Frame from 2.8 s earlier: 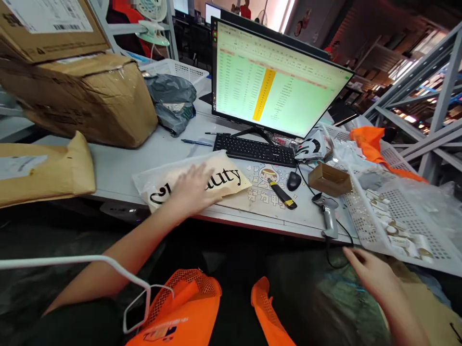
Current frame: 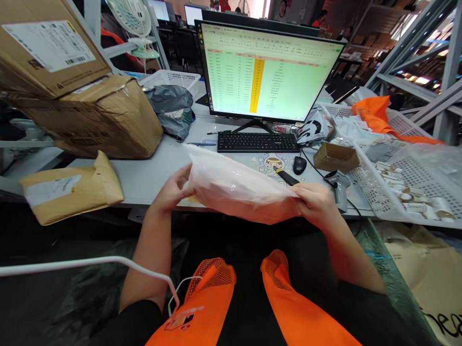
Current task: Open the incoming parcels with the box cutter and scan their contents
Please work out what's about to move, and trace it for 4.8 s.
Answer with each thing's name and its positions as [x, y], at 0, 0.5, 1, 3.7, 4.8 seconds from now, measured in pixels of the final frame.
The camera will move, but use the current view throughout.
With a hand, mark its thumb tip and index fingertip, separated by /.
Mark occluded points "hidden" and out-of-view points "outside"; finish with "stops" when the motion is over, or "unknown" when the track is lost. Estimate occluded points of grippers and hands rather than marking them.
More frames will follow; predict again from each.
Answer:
large cream pouch in frosted plastic bag: [242, 189] [249, 220] [249, 241] hidden hidden
yellow padded mailer: [72, 191] [72, 191] [72, 191] [150, 201] [198, 215]
left hand: [196, 191]/[198, 166] [226, 217]/[223, 212] [219, 223]/[217, 216] [151, 211]/[142, 205] [166, 212]/[179, 212]
right hand: [291, 194]/[280, 194] [291, 199]/[298, 179] [272, 231]/[271, 226] [332, 192]/[344, 190] [319, 173]/[325, 172]

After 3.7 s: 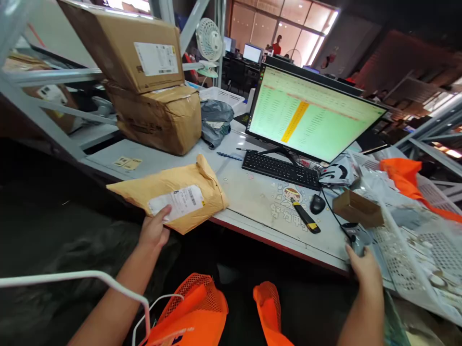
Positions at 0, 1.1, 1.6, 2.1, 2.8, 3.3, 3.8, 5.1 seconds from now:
yellow padded mailer: [175, 197] [209, 224] [226, 238] [237, 214] [207, 184] [207, 185] [210, 182] [253, 194]
gray barcode scanner: [360, 238] hidden [370, 245] [313, 244] [349, 246] [365, 247] stops
black and yellow box cutter: [305, 216] [305, 216] [305, 216] [305, 216] [305, 216] [305, 216] [303, 212] [276, 205]
left hand: [172, 206]/[166, 198] [181, 211]/[191, 214] [218, 232]/[220, 230] [231, 214]/[229, 213] [192, 178]/[185, 183] [189, 177]/[185, 183] [198, 173]/[193, 177] [229, 183]/[218, 185]
right hand: [348, 245]/[362, 247] [339, 220]/[345, 221] [356, 248]/[362, 248] [299, 256]/[297, 245] [337, 217]/[336, 215] [296, 180]/[301, 179] [298, 217]/[301, 210] [277, 215]/[275, 202]

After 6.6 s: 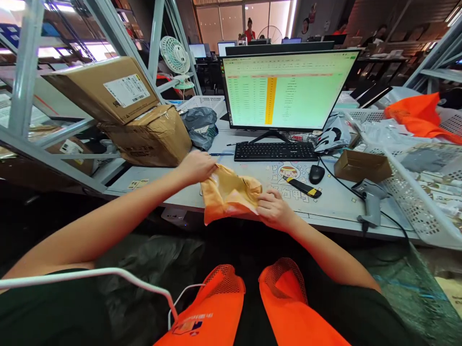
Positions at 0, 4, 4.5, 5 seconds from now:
small cream pouch with label: hidden [225, 186] [250, 189] [251, 199]
small cream pouch with gray contents: hidden [189, 183] [189, 183] [212, 185]
left hand: [213, 167]/[207, 170] [215, 180]/[209, 176] [259, 206]/[259, 206] [202, 185]/[192, 176]

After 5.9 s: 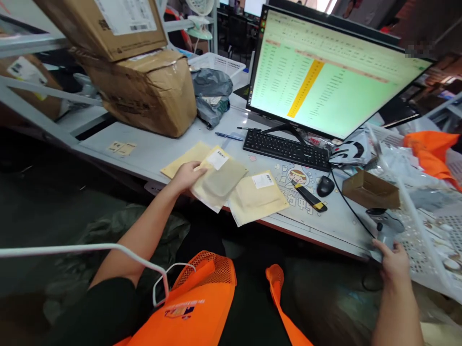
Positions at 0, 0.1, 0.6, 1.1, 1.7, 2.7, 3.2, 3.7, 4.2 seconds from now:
gray barcode scanner: [385, 229] [401, 239] [316, 197] [256, 159] [188, 169] [324, 208] [366, 225] stops
small yellow pouch with barcode label: [184, 161] [184, 161] [184, 161] [184, 161] [184, 161] [152, 169] [155, 142] [239, 185] [248, 189]
left hand: [207, 171]/[205, 169] [203, 170]/[202, 170] [191, 165]/[190, 164] [181, 169]/[180, 163] [174, 173]/[179, 163] [183, 167]/[175, 161] [149, 137]/[148, 133] [206, 160]/[201, 160] [221, 177]/[214, 169]
right hand: [371, 239]/[386, 242] [382, 244]/[393, 244] [308, 211]/[307, 208] [258, 172]/[262, 174] [200, 182]/[207, 182] [309, 208]/[311, 204] [359, 210]/[362, 212] [297, 164]/[302, 162] [303, 164]/[305, 160]

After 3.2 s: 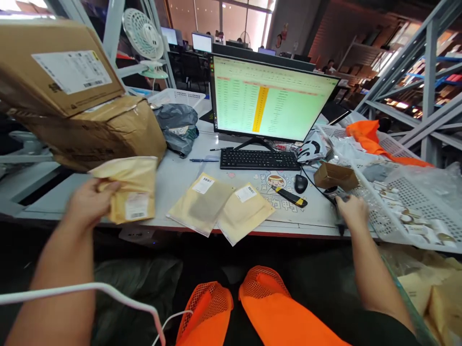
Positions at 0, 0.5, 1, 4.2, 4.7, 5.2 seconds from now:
small yellow pouch with barcode label: [131, 189] [188, 204] [200, 209] outside [235, 259] hidden
left hand: [119, 182]/[117, 178] [186, 189]/[181, 191] [205, 200]/[197, 195] unknown
right hand: [332, 194]/[335, 195] [272, 170]/[277, 166] [277, 168]/[278, 164] outside [242, 247]/[243, 236] [205, 275]/[202, 262]

